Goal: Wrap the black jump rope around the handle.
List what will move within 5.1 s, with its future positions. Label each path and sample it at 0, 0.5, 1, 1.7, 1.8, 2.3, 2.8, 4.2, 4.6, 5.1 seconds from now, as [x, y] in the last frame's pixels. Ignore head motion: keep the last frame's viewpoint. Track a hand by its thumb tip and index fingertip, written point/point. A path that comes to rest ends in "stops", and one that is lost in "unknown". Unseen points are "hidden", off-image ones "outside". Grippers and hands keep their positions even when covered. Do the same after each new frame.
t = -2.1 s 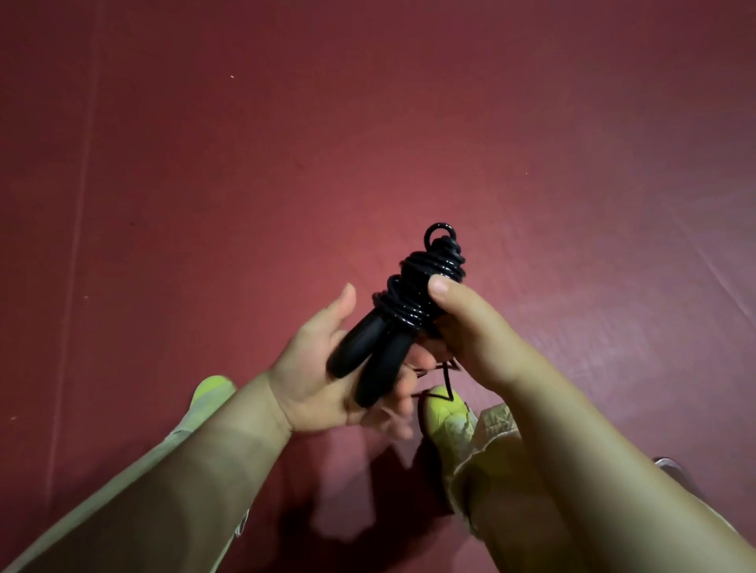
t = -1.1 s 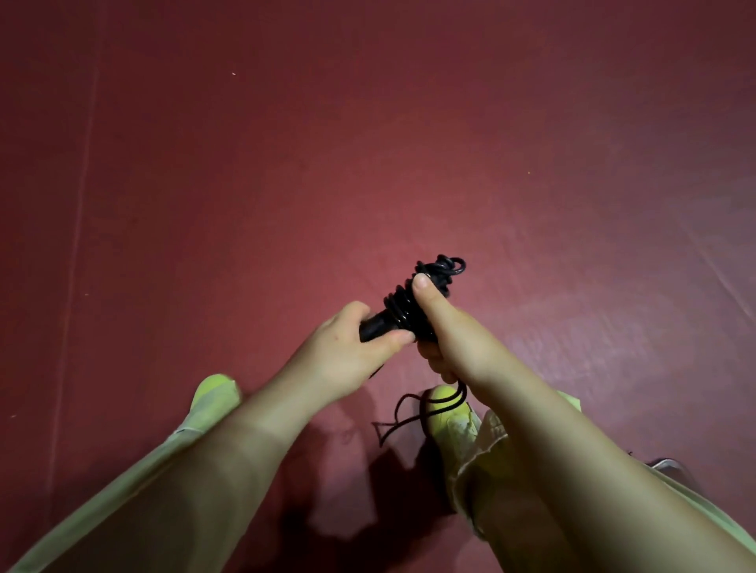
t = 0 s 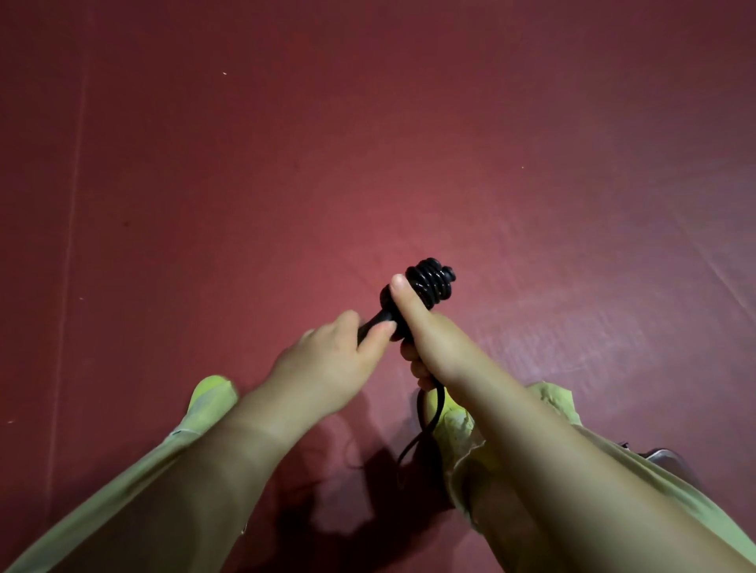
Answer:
black jump rope: [402, 307] [409, 296] [403, 305] [402, 287] [410, 297] [401, 303] [396, 307] [397, 310] [363, 322] [374, 317]
left hand: [389, 316]/[360, 346] [417, 337]/[419, 373] [410, 353]/[378, 357] [368, 290]/[407, 351] [391, 304]/[399, 349] [408, 351]/[395, 351] [413, 333]/[423, 350] [400, 340]/[393, 331] [377, 372]/[352, 363] [376, 344]/[364, 323]
right hand: [391, 274]/[403, 337] [406, 268]/[416, 331] [398, 289]/[417, 336] [414, 276]/[417, 322] [414, 282]/[410, 336] [404, 279]/[422, 341] [408, 275]/[425, 343] [398, 283]/[414, 322] [377, 309]/[387, 361] [395, 273]/[397, 342]

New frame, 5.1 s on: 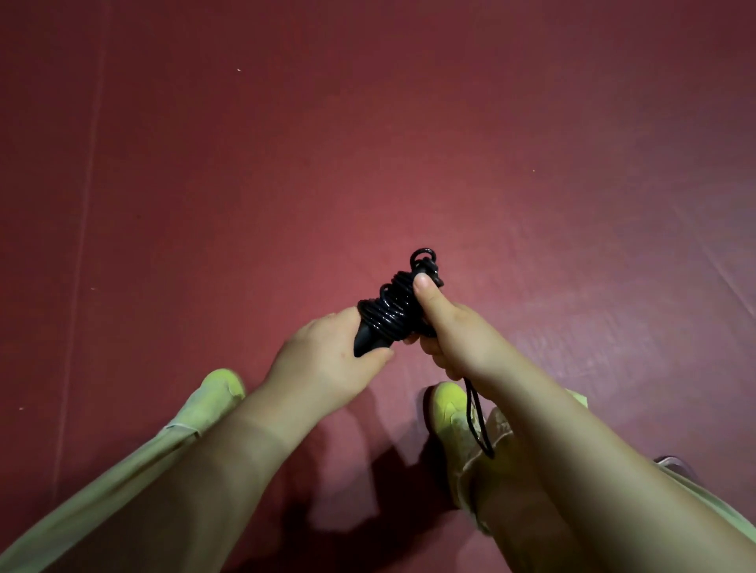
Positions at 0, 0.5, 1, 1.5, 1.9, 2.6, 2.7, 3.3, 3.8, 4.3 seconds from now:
black jump rope: [390, 313] [408, 304] [409, 320] [422, 334] [403, 336] [373, 323] [373, 324] [377, 318] [380, 317] [373, 329]
left hand: [390, 340]/[379, 319] [400, 298]/[394, 346] [416, 355]/[373, 344] [387, 304]/[452, 396] [403, 302]/[412, 384] [372, 299]/[386, 319] [372, 300]/[384, 327] [383, 302]/[387, 303] [400, 320]/[390, 262] [383, 268]/[396, 294]
right hand: [413, 269]/[411, 338] [435, 255]/[420, 326] [433, 265]/[444, 334] [439, 287]/[433, 313] [426, 280]/[435, 341] [391, 347]/[391, 322] [410, 346]/[404, 330] [428, 300]/[415, 294] [428, 287]/[417, 266] [426, 278]/[429, 265]

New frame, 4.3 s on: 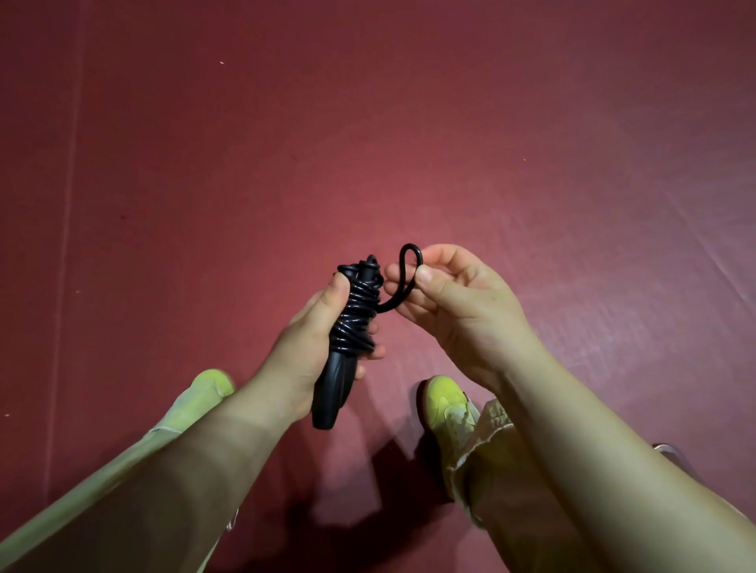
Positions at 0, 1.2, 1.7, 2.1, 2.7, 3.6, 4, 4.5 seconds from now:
black jump rope: [352, 328] [346, 363] [349, 366] [349, 371] [346, 368] [357, 374] [387, 367] [678, 363]
left hand: [359, 266]/[377, 291] [368, 328]/[391, 326] [374, 328]/[395, 293] [388, 353]/[401, 304] [373, 341]/[394, 295] [393, 358]/[381, 287] [423, 341]/[419, 283] outside/[754, 319]
right hand: [405, 274]/[407, 261] [413, 329]/[400, 333] [400, 315]/[403, 328] [401, 315]/[407, 324] [397, 299]/[391, 314] [390, 302]/[395, 325] [434, 261]/[441, 283] outside/[751, 351]

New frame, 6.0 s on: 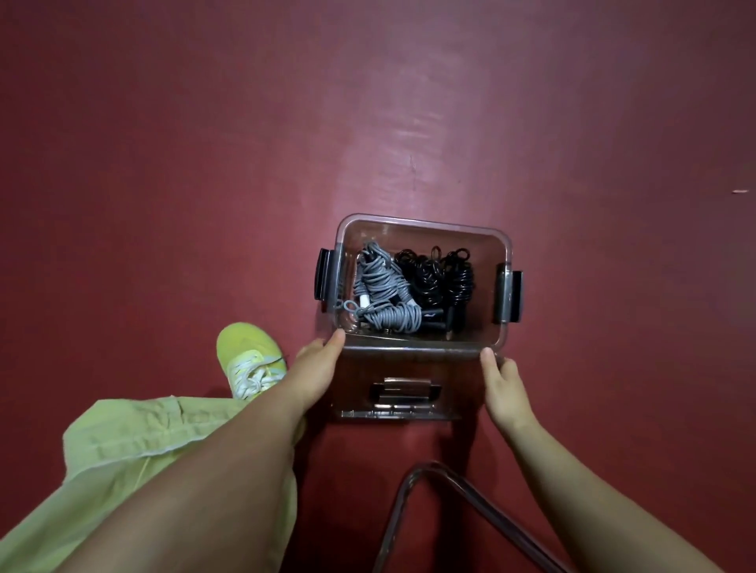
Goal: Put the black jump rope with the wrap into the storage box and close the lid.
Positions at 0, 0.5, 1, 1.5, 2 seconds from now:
translucent storage box lid: [408, 385] [420, 326] [428, 273] [423, 286] [420, 288]
left hand: [345, 323]/[338, 338] [333, 283]/[351, 293] [365, 266]/[335, 258] [340, 274]/[326, 271] [348, 280]/[337, 284]
right hand: [485, 349]/[486, 360] [514, 260]/[501, 288] [523, 234]/[510, 259] [494, 257]/[514, 250] [504, 283]/[494, 297]

